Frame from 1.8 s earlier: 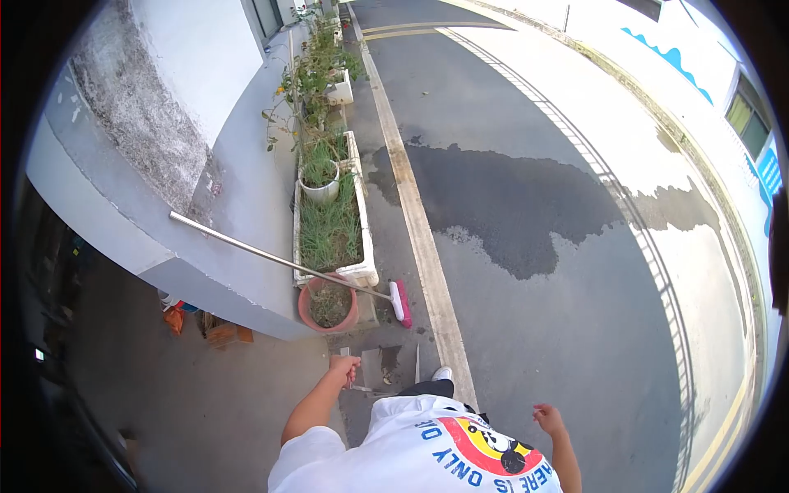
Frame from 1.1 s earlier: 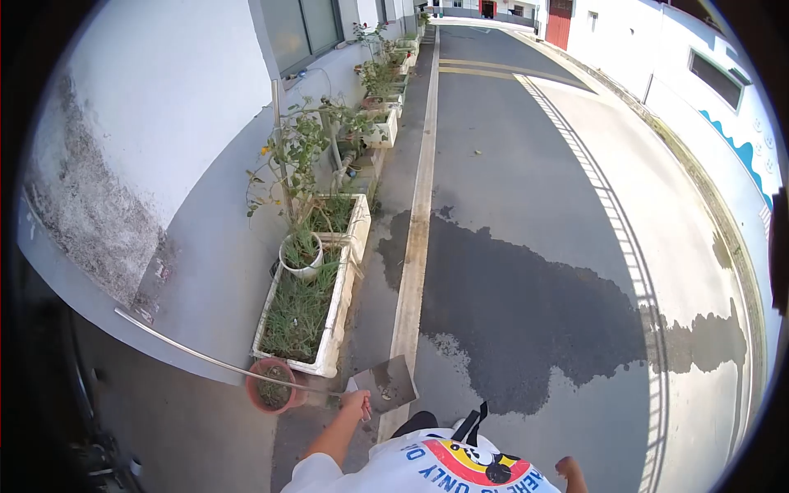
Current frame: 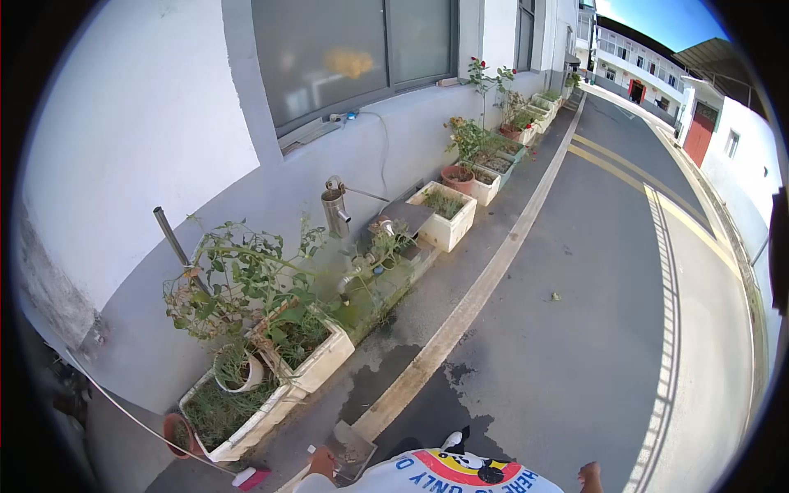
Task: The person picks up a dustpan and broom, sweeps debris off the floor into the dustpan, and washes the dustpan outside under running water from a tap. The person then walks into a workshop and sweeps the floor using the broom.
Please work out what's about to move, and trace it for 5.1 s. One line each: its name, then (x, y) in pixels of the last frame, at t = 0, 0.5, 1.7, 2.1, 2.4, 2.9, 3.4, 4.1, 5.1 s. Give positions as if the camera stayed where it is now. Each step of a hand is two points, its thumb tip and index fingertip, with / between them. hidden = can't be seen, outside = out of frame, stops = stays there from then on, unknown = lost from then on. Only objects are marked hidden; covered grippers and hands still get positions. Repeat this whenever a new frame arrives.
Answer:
metal long-handled dustpan: (349, 451) (416, 353) (457, 258) (447, 258) (429, 257) (404, 255) (396, 248) (388, 247) (385, 265)
metal water pump lever: (366, 195) (366, 195) (366, 195) (355, 197) (366, 177) (365, 163) (363, 164) (356, 191) (360, 181)
left hand: (326, 451)/(325, 452) (384, 368)/(391, 372) (466, 266)/(471, 266) (444, 269)/(450, 268) (431, 269)/(435, 268) (407, 262)/(412, 260) (398, 254)/(402, 254) (396, 256)/(401, 255) (381, 279)/(387, 277)
right hand: (584, 469)/(584, 470) (498, 285)/(494, 283) (398, 196)/(384, 189) (386, 205)/(384, 204) (392, 182)/(395, 184) (389, 158)/(387, 159) (385, 162)/(386, 165) (379, 191)/(379, 192) (385, 175)/(385, 177)

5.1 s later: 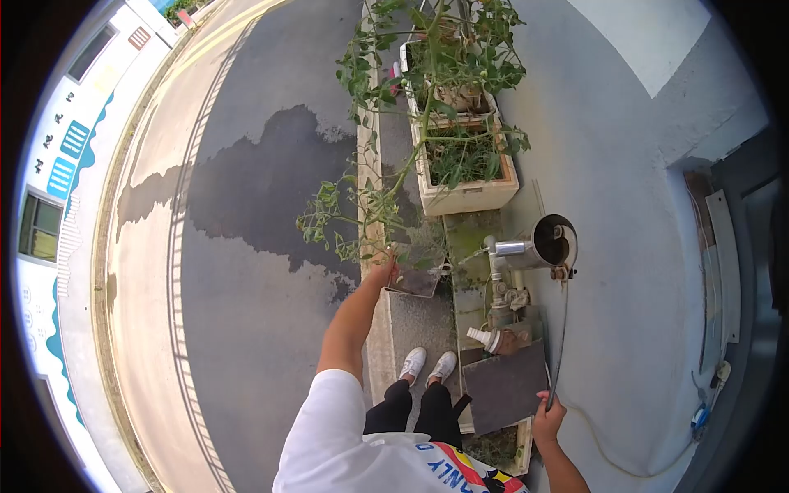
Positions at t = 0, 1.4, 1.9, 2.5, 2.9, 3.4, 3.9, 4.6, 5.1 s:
metal long-handled dustpan: (417, 271) (432, 270) (439, 277) (435, 288) (425, 290) (350, 299) (214, 316) (217, 187) (231, 119)
metal water pump lever: (563, 333) (571, 328) (553, 318) (550, 304) (550, 307) (542, 330) (542, 330) (542, 330) hidden
left hand: (395, 245)/(396, 256) (418, 228)/(417, 246) (442, 233)/(436, 250) (417, 253)/(414, 270) (406, 253)/(402, 267) (357, 258)/(349, 272) (206, 295)/(208, 308) (173, 227)/(176, 231) (207, 117)/(211, 120)
right hand: (546, 400)/(542, 397) (566, 412)/(564, 408) (535, 382)/(533, 377) (531, 357)/(529, 355) (522, 365)/(529, 357) (465, 434)/(475, 427) (331, 386)/(337, 381) (264, 160)/(269, 159) (305, 94)/(308, 97)

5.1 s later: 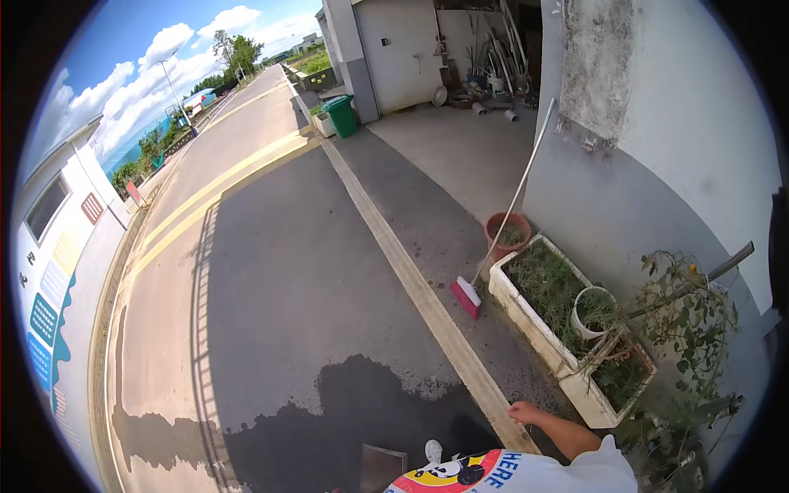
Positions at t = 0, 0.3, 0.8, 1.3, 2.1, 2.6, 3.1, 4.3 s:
metal long-handled dustpan: (382, 470) (353, 357) (366, 267) (376, 208) (419, 130) (463, 108) (517, 100) (586, 99)
pink broom with metal handle: (512, 207) (512, 207) (523, 203) (502, 187) (519, 122) (537, 107) (576, 108) (641, 110)
left hand: (329, 473)/(338, 476) (312, 377)/(320, 380) (314, 271)/(314, 271) (342, 197)/(341, 195) (397, 124)/(397, 123) (453, 103)/(452, 101) (508, 92)/(507, 91) (580, 94)/(579, 95)
right hand: (508, 416)/(508, 415) (530, 315)/(532, 315) (516, 174)/(527, 181) (489, 154)/(483, 160) (510, 95)/(506, 98) (535, 86)/(531, 88) (574, 88)/(572, 89) (637, 97)/(635, 98)

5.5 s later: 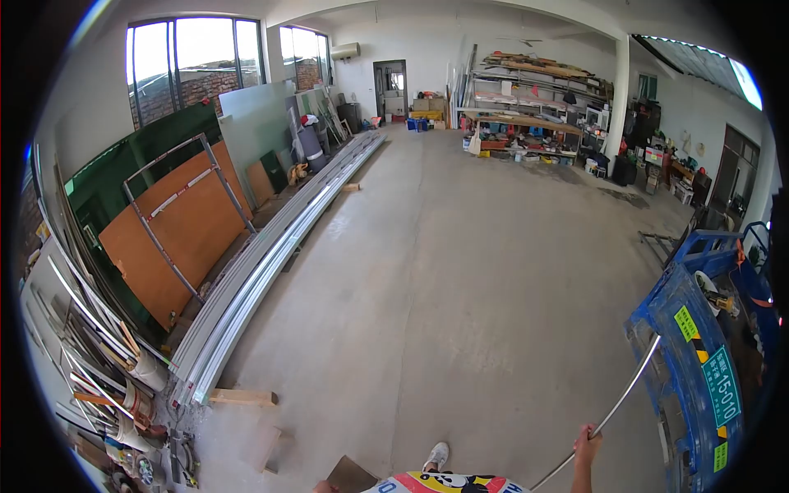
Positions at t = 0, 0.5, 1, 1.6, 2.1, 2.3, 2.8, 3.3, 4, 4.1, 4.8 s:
metal long-handled dustpan: (350, 476) (390, 377) (426, 290) (449, 240) (447, 222) (447, 216) (446, 208) (450, 195) hidden hidden hidden
pink broom with metal handle: (592, 436) (571, 270) (573, 238) (565, 189) (550, 180) (546, 177) (539, 167) (506, 125) (485, 129) (482, 127) (454, 113)
left hand: (327, 479)/(329, 481) (358, 380)/(359, 385) (404, 281)/(405, 288) (430, 228)/(428, 235) unknown
right hand: (584, 426)/(583, 429) (566, 259)/(565, 263) (588, 235)/(586, 237) (571, 184)/(568, 185) unknown

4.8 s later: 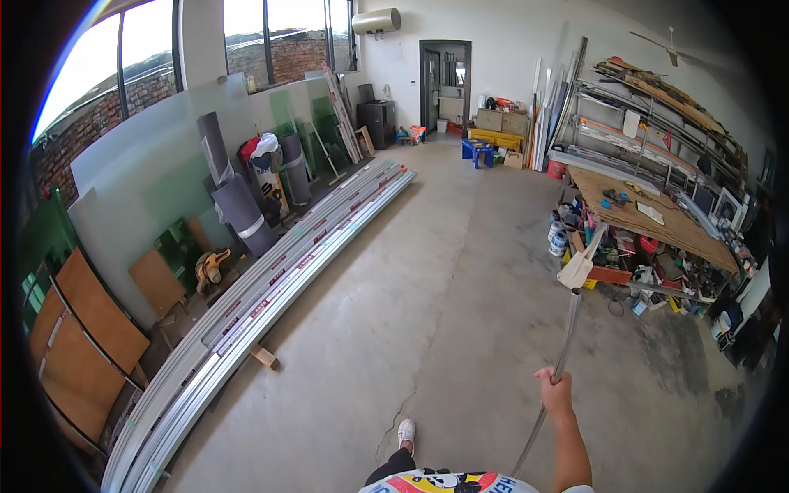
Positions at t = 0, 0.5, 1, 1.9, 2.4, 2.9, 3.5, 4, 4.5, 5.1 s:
pink broom with metal handle: (578, 431) (526, 255) (504, 176) (481, 127) (468, 115) (466, 109) (464, 106) (446, 101) (436, 108) (458, 123)

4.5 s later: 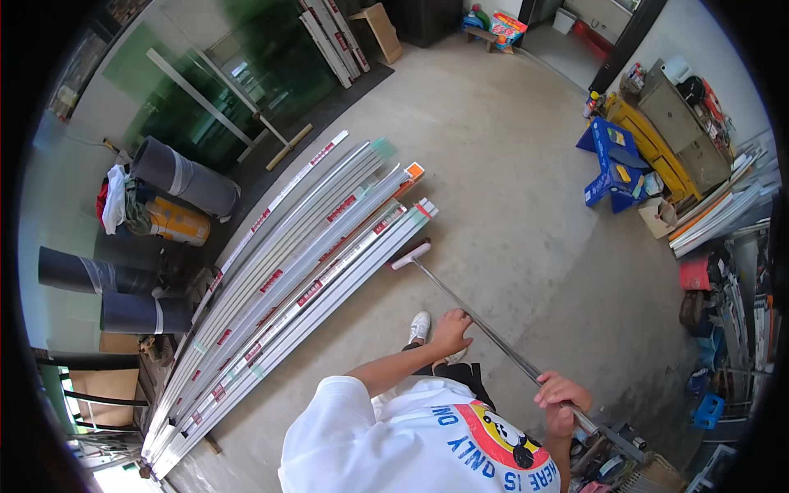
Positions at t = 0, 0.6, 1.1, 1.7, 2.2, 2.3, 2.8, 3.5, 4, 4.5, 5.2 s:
pink broom with metal handle: (499, 343) (555, 391) (594, 325) (550, 210) (605, 303) (609, 310) (567, 277) (582, 332) (562, 309) (566, 393) (610, 266)
left hand: (467, 339)/(473, 316) (534, 390)/(541, 391) (577, 346)/(583, 346) (527, 235)/(532, 237) (567, 344)/(573, 350) (575, 344)/(581, 350) (533, 300)/(537, 304) (547, 353)/(550, 357) (524, 327)/(527, 332) (518, 406)/(518, 413) (572, 260)/(573, 264)
right hand: (567, 408)/(554, 401) (618, 462)/(607, 465) (668, 455)/(655, 449) (613, 240)/(606, 246) (692, 314)/(669, 329) (703, 367)/(678, 374) (641, 330)/(625, 337) (649, 447)/(633, 439) (627, 400)/(608, 395) (620, 454)/(594, 452) (648, 325)/(644, 321)

